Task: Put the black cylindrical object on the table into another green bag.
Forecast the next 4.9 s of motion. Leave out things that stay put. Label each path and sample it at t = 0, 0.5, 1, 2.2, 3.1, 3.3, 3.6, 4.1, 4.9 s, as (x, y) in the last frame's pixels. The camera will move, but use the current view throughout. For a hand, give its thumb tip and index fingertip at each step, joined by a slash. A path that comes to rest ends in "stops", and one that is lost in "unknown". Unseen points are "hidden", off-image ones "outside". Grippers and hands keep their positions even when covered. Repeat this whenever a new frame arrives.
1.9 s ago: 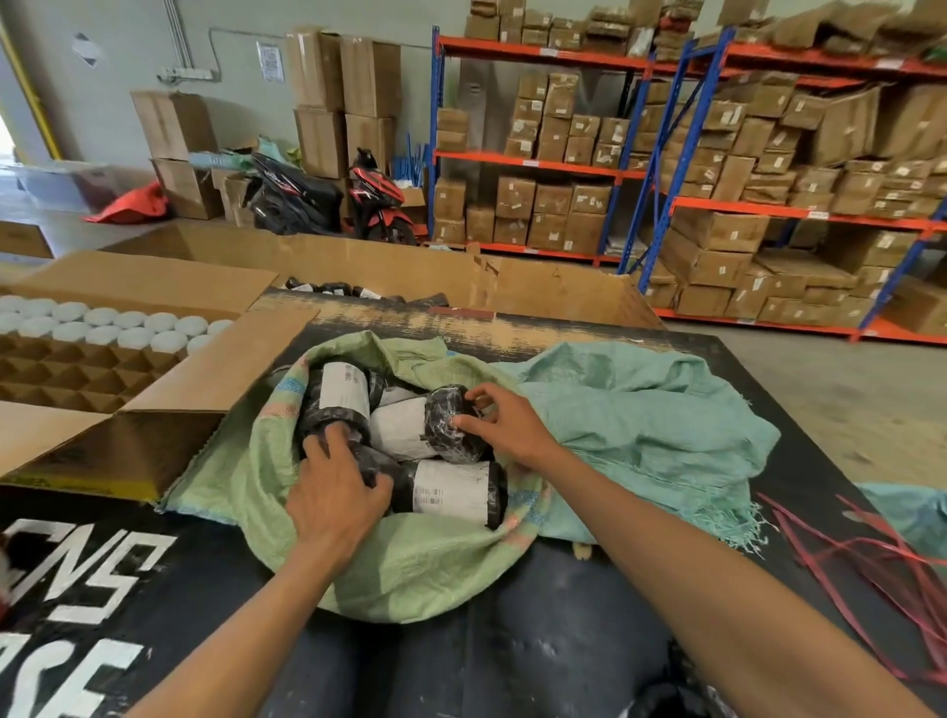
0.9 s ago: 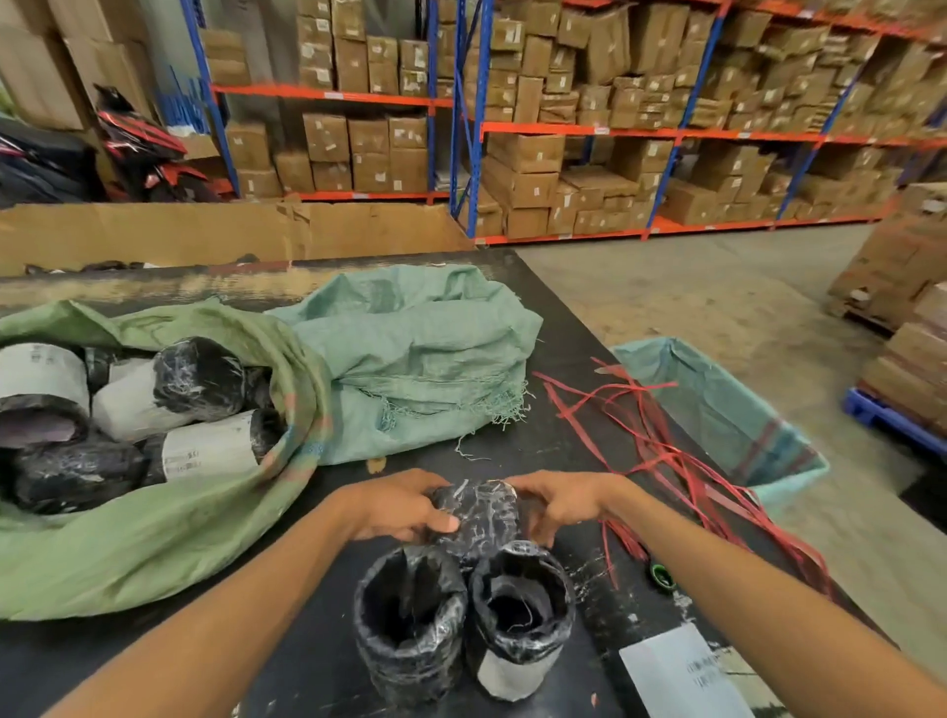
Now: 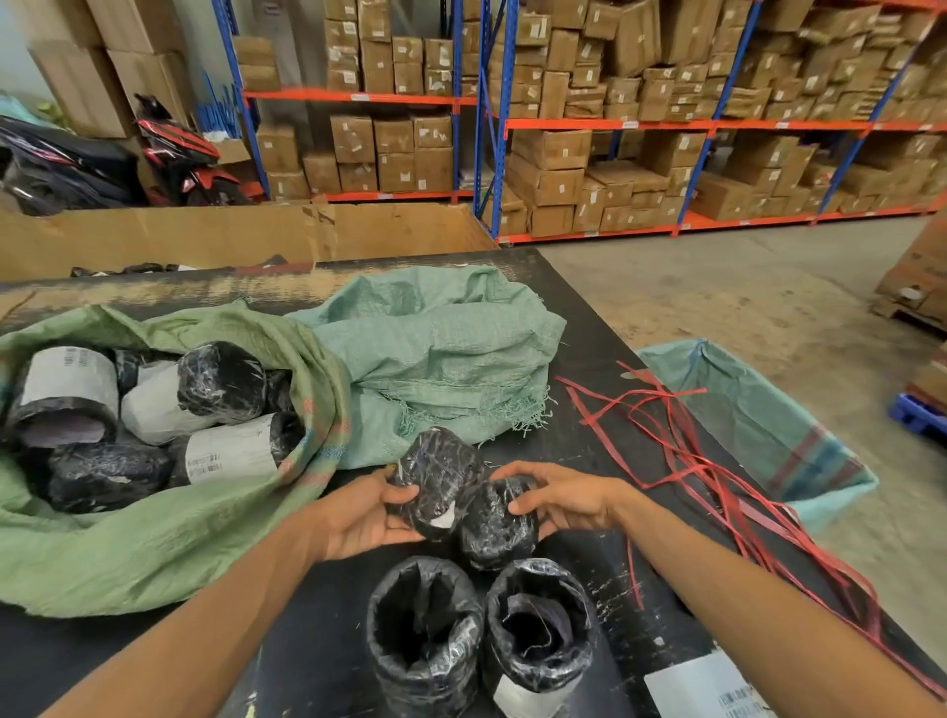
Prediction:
green woven sack with stripes: (155, 526) (155, 526) (155, 526) outside (136, 465) (148, 492) (136, 507) (99, 489) (99, 489)
black wrapped cylinder with closed end: (436, 480) (172, 388) (39, 407) hidden hidden hidden hidden hidden hidden
black wrapped cylinder with closed end: (499, 523) (332, 375) (164, 432) hidden hidden hidden hidden hidden hidden
black wrapped hollow cylinder: (425, 634) (425, 634) (425, 634) (425, 634) (425, 634) (425, 634) (425, 634) (425, 634) (157, 400)
black hollow cylinder with white label: (537, 637) (537, 637) (537, 637) (537, 637) (537, 637) (537, 637) (537, 637) (537, 637) (317, 332)
left hand: (419, 496)/(425, 481) (163, 378)/(136, 373) (73, 424)/outside outside outside (10, 450)/outside (66, 430)/outside (406, 548)/(403, 535) (101, 378)/(120, 372)
right hand: (511, 510)/(491, 483) (337, 356)/(335, 331) (151, 435)/(169, 389) (256, 259)/(256, 234) (358, 406)/(341, 404) (351, 405)/(310, 418) (332, 381)/(274, 378) (475, 510)/(451, 498) (408, 317)/(386, 314)

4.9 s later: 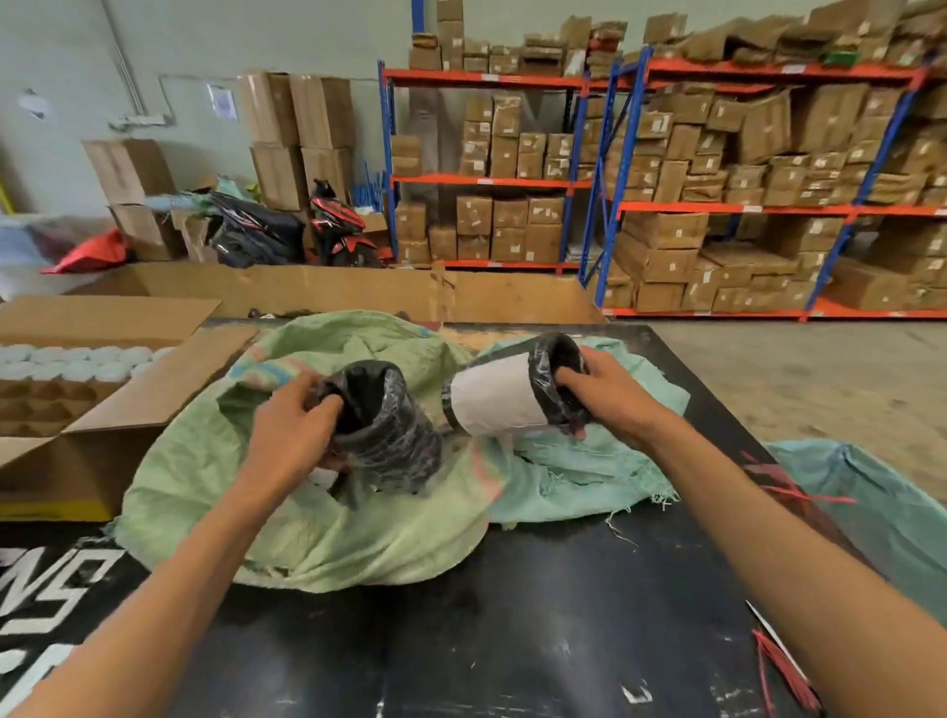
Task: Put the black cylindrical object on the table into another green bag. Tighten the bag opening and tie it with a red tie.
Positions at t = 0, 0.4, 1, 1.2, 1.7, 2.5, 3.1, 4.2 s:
green woven sack with stripes: (311, 489) (311, 489) (289, 492) (300, 513) (220, 427) (223, 426) (180, 288) (239, 177)
black wrapped hollow cylinder: (380, 423) (309, 407) (204, 415) (204, 415) (204, 415) hidden hidden hidden
black hollow cylinder with white label: (513, 388) (360, 406) (295, 419) (295, 419) (295, 419) (295, 419) hidden hidden
left hand: (332, 401)/(341, 399) (308, 431)/(305, 377) (225, 392)/(163, 368) (250, 453)/(194, 465) (111, 280)/(136, 267) (150, 265)/(168, 243) (114, 256)/(145, 178) outside
right hand: (557, 382)/(541, 377) (396, 431)/(388, 381) (442, 363)/(470, 374) (427, 411)/(432, 412) (440, 243)/(431, 259) (417, 293)/(421, 297) outside outside

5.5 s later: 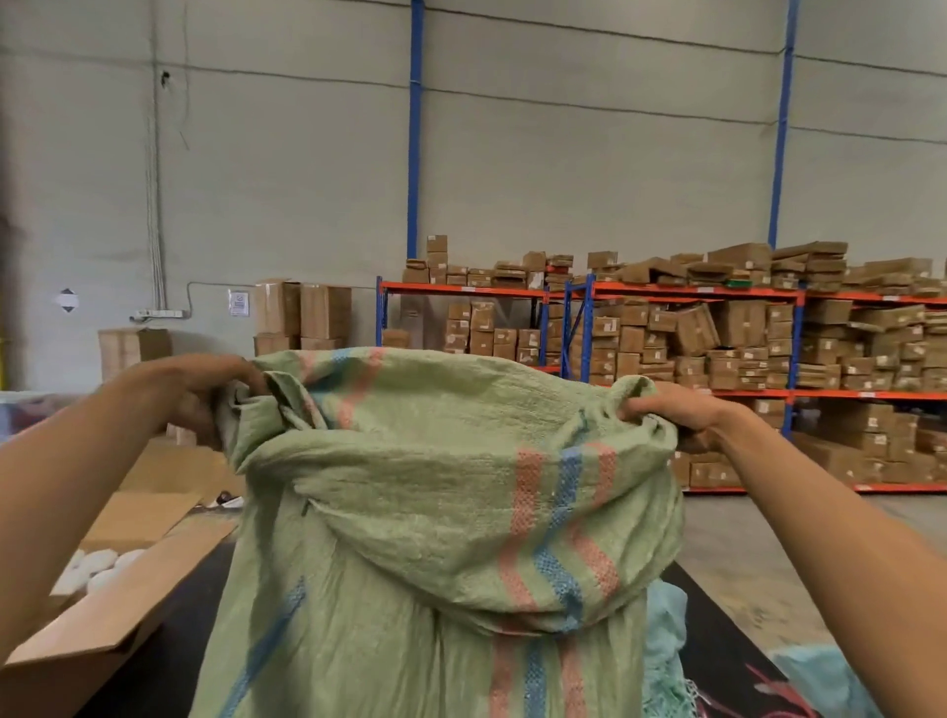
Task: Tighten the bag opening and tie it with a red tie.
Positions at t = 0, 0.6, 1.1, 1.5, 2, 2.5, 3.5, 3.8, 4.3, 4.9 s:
green woven sack with stripes: (444, 540) (445, 512) (463, 486) (469, 485) (451, 469) (456, 488) (410, 464) (417, 422) (405, 432) (409, 452)
left hand: (264, 407)/(266, 406) (275, 345)/(274, 363) (227, 336)/(219, 330) (344, 276)/(337, 264) (444, 248)/(468, 201) (481, 309)/(472, 241) (364, 246)/(364, 241) (413, 173)/(430, 169) (402, 209)/(407, 193) (402, 251)/(396, 227)
right hand: (613, 426)/(604, 417) (622, 411)/(617, 423) (706, 382)/(721, 382) (634, 292)/(627, 279) (485, 241)/(514, 210) (485, 256)/(508, 230) (563, 252)/(552, 259) (557, 166)/(535, 160) (504, 211)/(491, 179) (492, 266)/(504, 256)

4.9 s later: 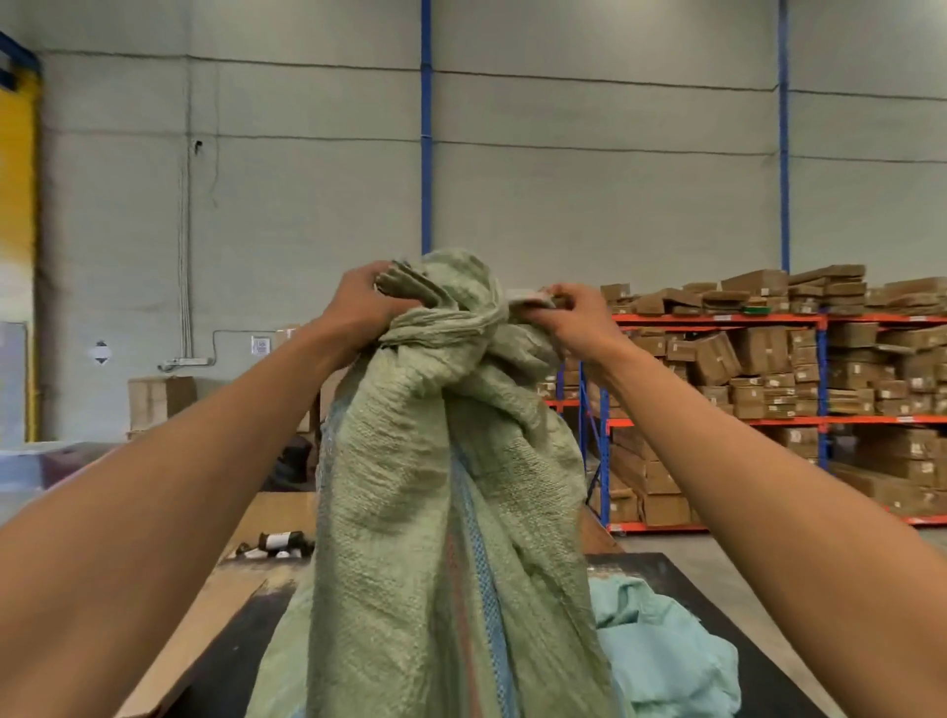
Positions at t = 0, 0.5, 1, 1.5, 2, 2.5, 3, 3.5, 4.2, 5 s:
green woven sack with stripes: (444, 503) (448, 485) (452, 507) (483, 574) (466, 708) outside outside outside outside outside
red plastic tie: hidden hidden hidden hidden outside outside outside outside (699, 687) outside
left hand: (433, 306)/(426, 283) (388, 254)/(393, 260) (467, 281)/(469, 284) (507, 576)/(496, 530) (484, 620)/(481, 609) (547, 708)/(518, 711) outside outside (489, 623)/(498, 646) (468, 593)/(487, 596)
right hand: (519, 315)/(530, 305) (493, 228)/(501, 223) (459, 387)/(461, 383) (483, 365)/(471, 375) (502, 463)/(507, 505) outside outside outside (619, 598)/(623, 609) (502, 565)/(482, 555)

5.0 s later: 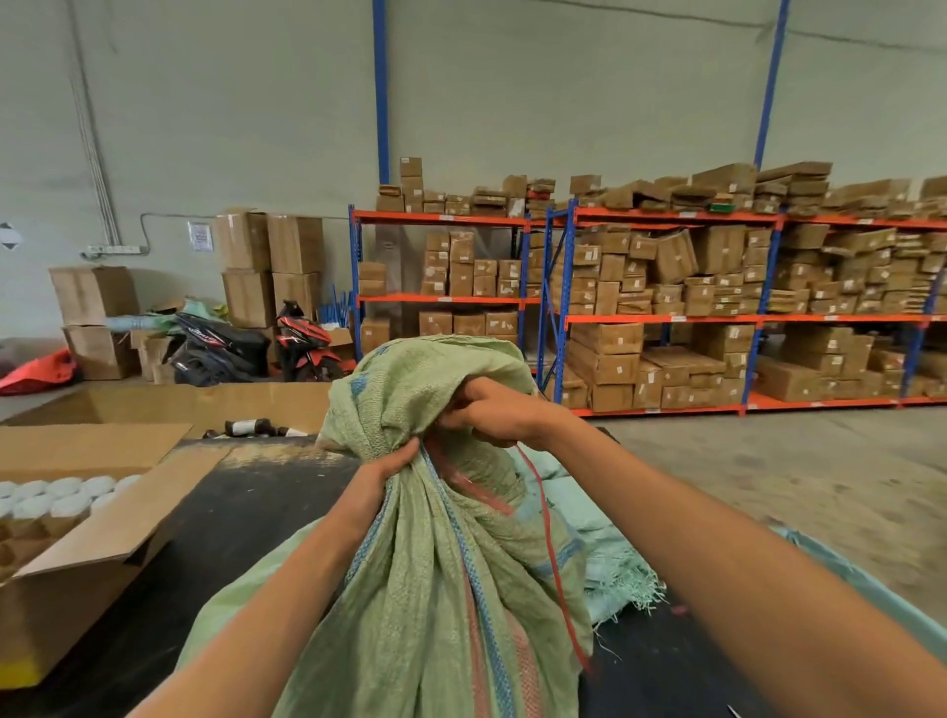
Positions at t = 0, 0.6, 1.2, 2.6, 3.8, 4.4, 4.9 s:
green woven sack with stripes: (422, 555) (417, 538) (410, 519) (445, 576) (409, 553) stops
red plastic tie: (547, 533) (549, 525) (510, 517) (596, 535) (438, 383) (433, 400) (422, 426)
left hand: (423, 441)/(441, 444) (434, 433)/(441, 444) (434, 452)/(445, 459) (428, 442)/(356, 470) (407, 420)/(391, 412) (426, 423)/(422, 422) (382, 460)/(398, 465)
right hand: (454, 416)/(437, 409) (441, 424)/(426, 409) (439, 400)/(416, 405) (482, 471)/(489, 495) (458, 401)/(459, 382) (431, 414)/(436, 411) (447, 425)/(442, 424)

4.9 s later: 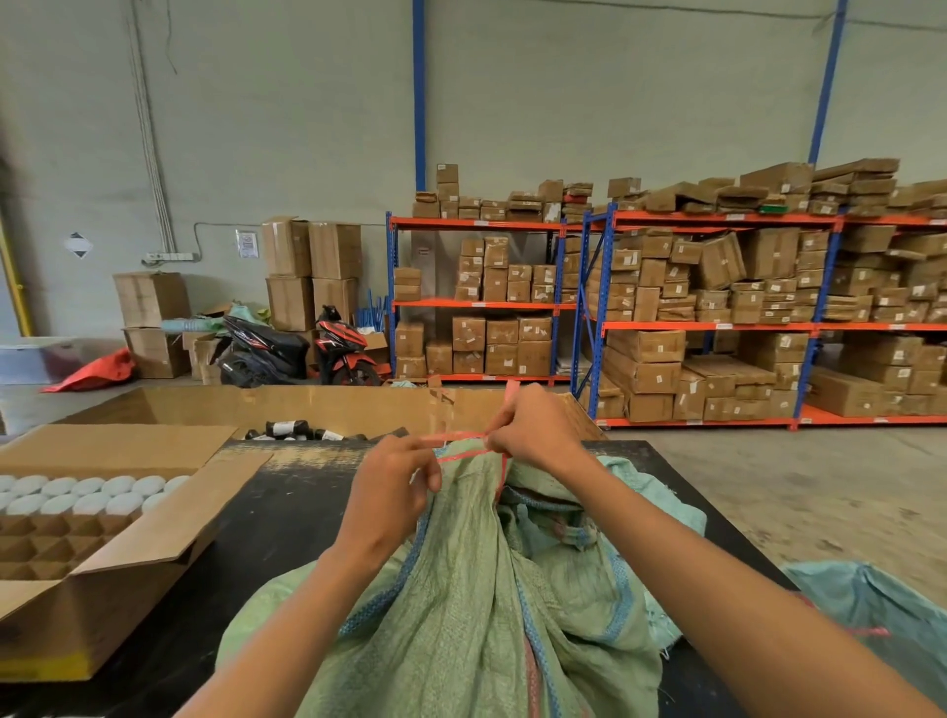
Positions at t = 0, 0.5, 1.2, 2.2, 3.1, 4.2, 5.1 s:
red plastic tie: (471, 447) (484, 469) (468, 512) (463, 546) (465, 553) (475, 537) (471, 529)
left hand: (424, 477)/(440, 484) (471, 468)/(469, 482) (380, 470)/(362, 503) (451, 539)/(448, 548) (450, 551)/(437, 561) (465, 498)/(470, 518) (472, 530)/(445, 535)
right hand: (491, 442)/(486, 440) (492, 467)/(487, 465) (551, 521)/(547, 513) (476, 533)/(482, 524) (498, 553)/(497, 560) (493, 514)/(480, 507) (482, 536)/(481, 506)

